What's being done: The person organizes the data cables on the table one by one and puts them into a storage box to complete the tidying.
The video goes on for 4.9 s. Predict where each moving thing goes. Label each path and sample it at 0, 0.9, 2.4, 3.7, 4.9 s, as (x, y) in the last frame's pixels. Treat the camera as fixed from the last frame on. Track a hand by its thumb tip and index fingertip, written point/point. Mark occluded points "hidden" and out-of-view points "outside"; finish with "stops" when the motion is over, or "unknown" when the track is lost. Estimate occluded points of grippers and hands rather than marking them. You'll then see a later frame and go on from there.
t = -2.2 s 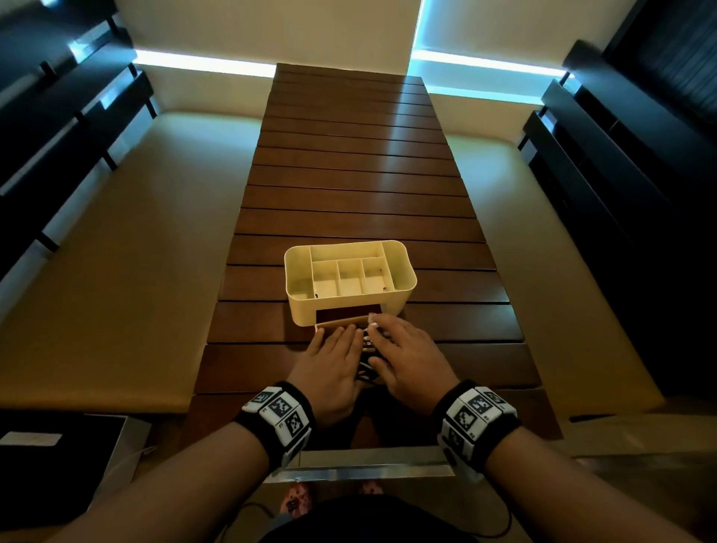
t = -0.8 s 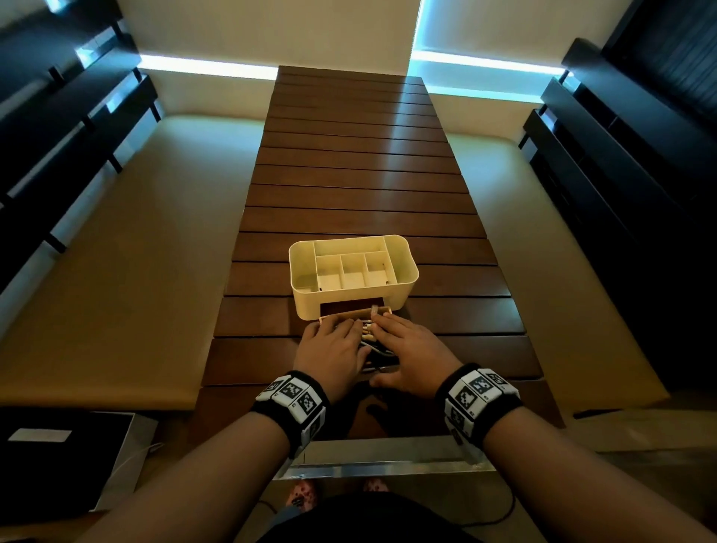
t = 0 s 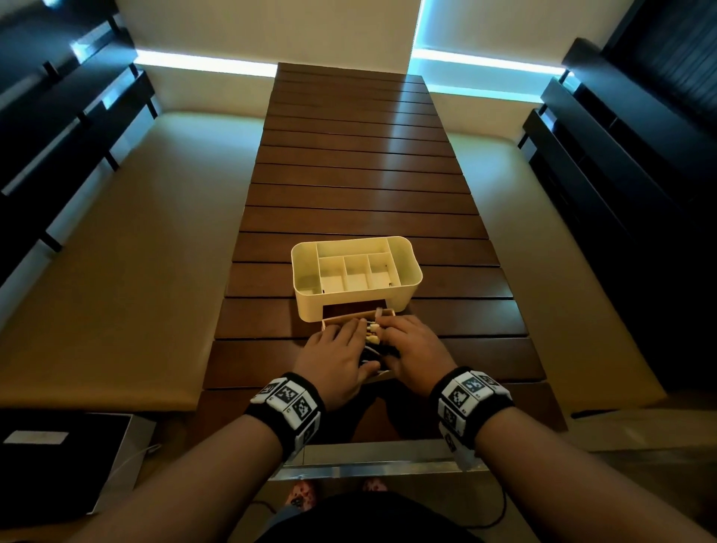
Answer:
left hand: (377, 359)/(364, 318) (370, 372)/(359, 332) (375, 352)/(374, 314) (372, 349)/(367, 335) (365, 353)/(357, 329)
right hand: (381, 359)/(373, 334) (371, 341)/(369, 309) (380, 351)/(369, 314) (393, 291)/(383, 271) (389, 312)/(375, 313)

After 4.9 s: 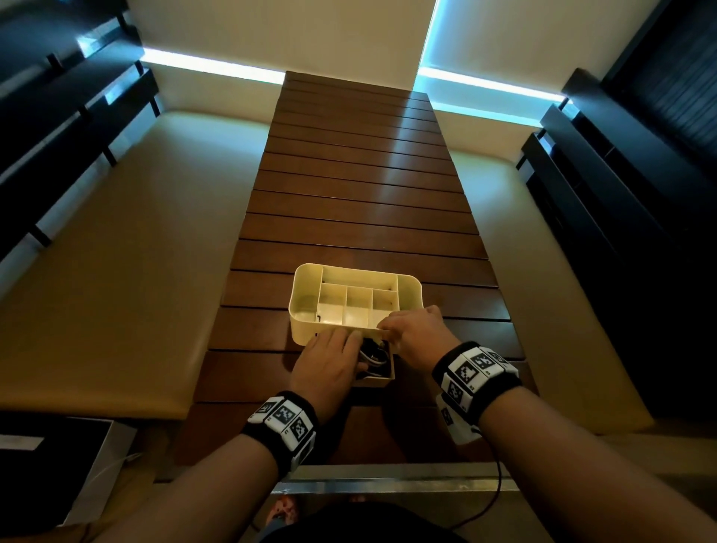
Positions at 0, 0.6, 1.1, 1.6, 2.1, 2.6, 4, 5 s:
bunch of coiled data cables: (373, 357) (364, 360) (368, 359) (366, 361) (363, 359) (355, 350) stops
left hand: (363, 372)/(356, 346) (347, 380)/(350, 374) (344, 378)/(345, 374) (350, 369)/(348, 352) (338, 383)/(345, 364) (345, 378)/(345, 363) (343, 341)/(347, 303) (353, 352)/(348, 310)
right hand: (389, 331)/(375, 331) (385, 333)/(375, 333) (369, 379)/(373, 332) (370, 343)/(376, 339) (370, 349)/(377, 333) (362, 385)/(355, 356) (372, 382)/(369, 353) (362, 354)/(376, 331)

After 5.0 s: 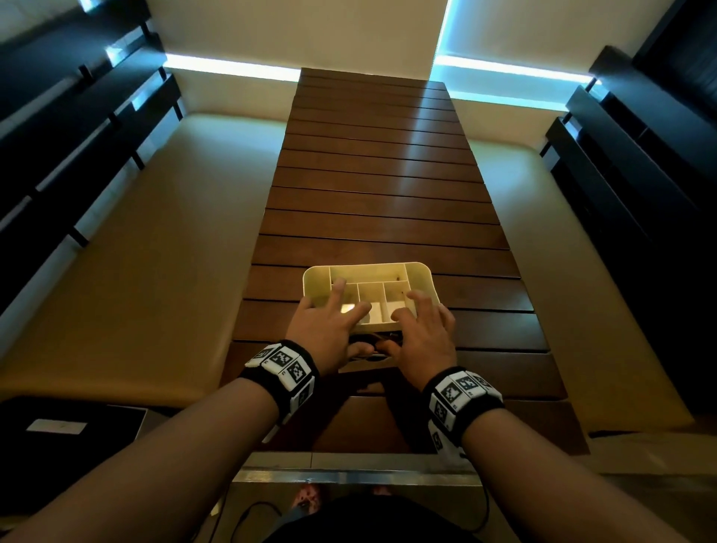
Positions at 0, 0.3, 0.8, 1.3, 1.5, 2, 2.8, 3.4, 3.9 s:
small tan organizer drawer: (369, 353) (368, 352) (373, 349) (374, 344) (373, 344) (374, 343) (371, 343) (373, 341) (377, 337)
left hand: (371, 343)/(366, 301) (364, 332)/(365, 298) (366, 348)/(364, 301) (365, 331)/(362, 300) (364, 334)/(362, 298) (365, 336)/(362, 299) (352, 344)/(360, 310) (343, 333)/(364, 271) (367, 337)/(366, 271)
right hand: (381, 345)/(394, 323) (380, 349)/(391, 313) (386, 347)/(392, 324) (387, 334)/(396, 330) (387, 337)/(397, 329) (384, 343)/(394, 322) (388, 348)/(389, 297) (389, 340)/(393, 295) (393, 339)/(396, 297)

